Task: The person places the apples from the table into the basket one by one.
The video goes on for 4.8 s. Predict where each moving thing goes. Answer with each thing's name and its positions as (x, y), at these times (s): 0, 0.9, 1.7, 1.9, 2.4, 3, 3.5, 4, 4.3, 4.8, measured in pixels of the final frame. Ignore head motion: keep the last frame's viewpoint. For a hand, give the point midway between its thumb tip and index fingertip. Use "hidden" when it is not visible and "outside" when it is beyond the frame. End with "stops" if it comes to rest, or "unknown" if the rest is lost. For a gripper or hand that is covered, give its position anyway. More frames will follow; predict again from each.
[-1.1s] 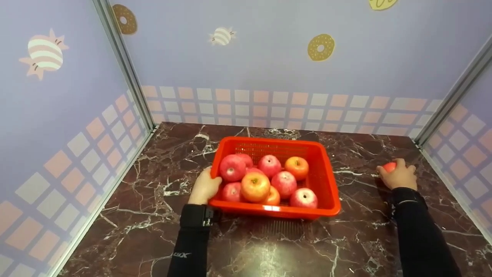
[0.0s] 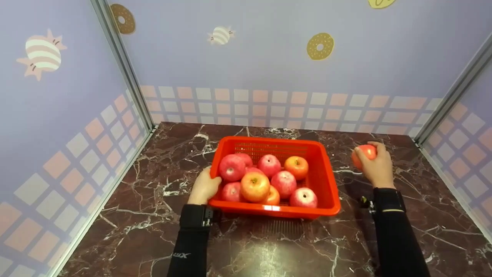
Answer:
red apple: (364, 157) (347, 150) (306, 158) (303, 162) (302, 168) (305, 172) (305, 172) (307, 173) stops
right hand: (361, 142) (342, 136) (295, 150) (292, 155) (293, 164) (295, 168) (295, 168) (294, 165) (294, 163) (293, 155)

